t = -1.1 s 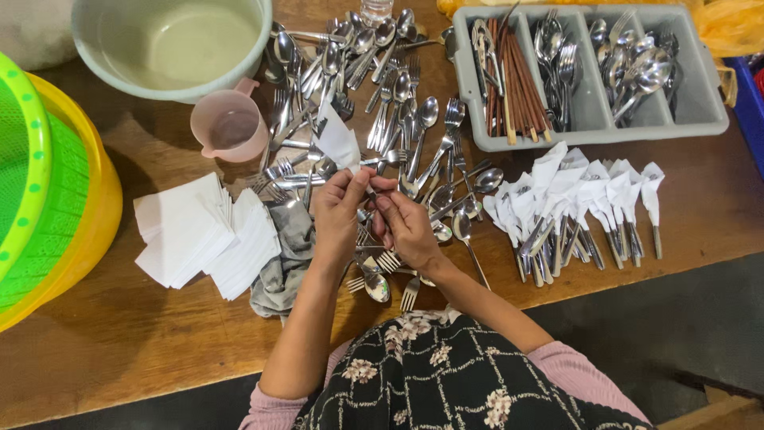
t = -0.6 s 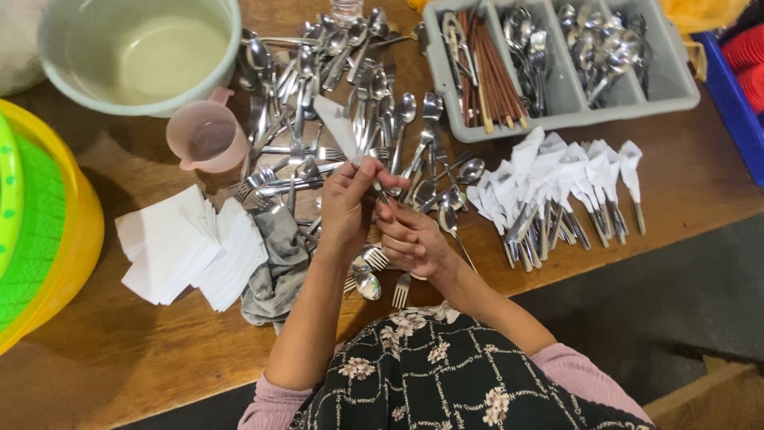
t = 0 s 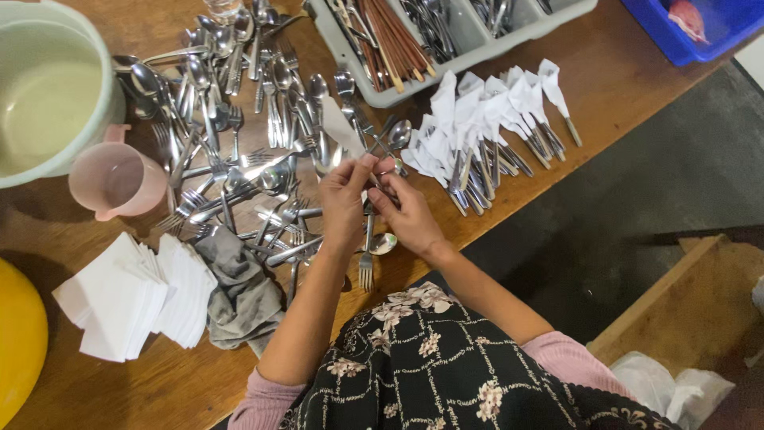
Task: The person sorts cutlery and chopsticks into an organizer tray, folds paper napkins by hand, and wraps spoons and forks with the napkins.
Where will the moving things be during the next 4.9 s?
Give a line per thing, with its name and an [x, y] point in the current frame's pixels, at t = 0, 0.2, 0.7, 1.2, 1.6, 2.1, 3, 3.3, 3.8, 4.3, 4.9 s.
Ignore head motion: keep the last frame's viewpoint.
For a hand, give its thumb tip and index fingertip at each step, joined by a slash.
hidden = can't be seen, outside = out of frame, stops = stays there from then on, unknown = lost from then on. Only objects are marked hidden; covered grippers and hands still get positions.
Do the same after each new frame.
napkin-wrapped cutlery set: [362, 159] [394, 165] [465, 149] [468, 128] hidden hidden hidden hidden hidden hidden hidden
steel spoon: [403, 206] [403, 206] [403, 206] [403, 206] [387, 199] [302, 206] [223, 218] [223, 218] [223, 218] hidden hidden
white paper napkin: [124, 317] [124, 317] [124, 317] [124, 317] [124, 317] [124, 317] [124, 317] [124, 317] [110, 309] [150, 246] [194, 259]
left hand: [368, 158]/[379, 163] [394, 164]/[408, 171] [418, 176]/[425, 170] [338, 191]/[343, 181] [297, 207]/[304, 197] [207, 264]/[207, 250] [128, 304]/[118, 301] [129, 292]/[111, 287] [106, 279]/[101, 279] [96, 245]/[95, 245] [163, 250]/[170, 238]
right hand: [372, 192]/[368, 202] [412, 184]/[398, 187] [464, 157]/[461, 158] [478, 122]/[490, 111] [388, 212]/[400, 203] [305, 208]/[312, 202] [179, 254]/[179, 243] [173, 260]/[173, 248] [172, 257]/[170, 248] [144, 256]/[152, 198] [216, 200]/[208, 179]

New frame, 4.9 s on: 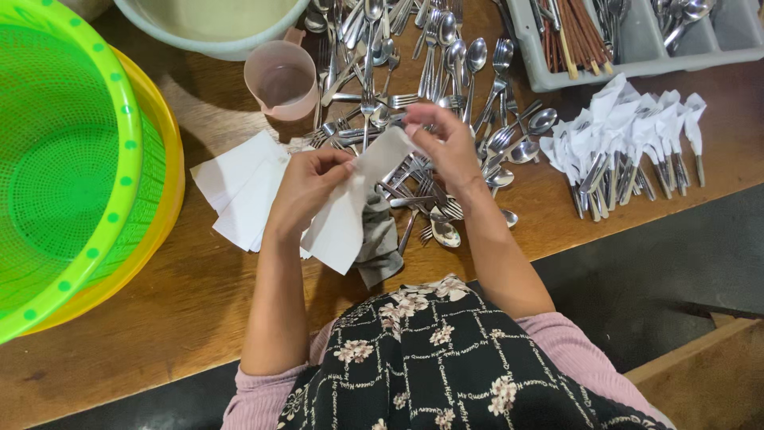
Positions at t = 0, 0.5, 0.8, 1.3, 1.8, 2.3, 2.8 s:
white paper napkin: [357, 185] [369, 162] [380, 163] [386, 180] stops
left hand: [350, 167]/[355, 158] [345, 157]/[349, 159] [358, 166]/[340, 141] [401, 179]/[393, 135] [381, 170]/[396, 145] [374, 162]/[394, 147] [375, 163]/[395, 149]
right hand: [405, 138]/[401, 116] [417, 132]/[392, 136] [408, 135]/[408, 144] [388, 155]/[395, 160] [396, 154]/[400, 162] [392, 156]/[392, 155] [396, 156]/[393, 159]

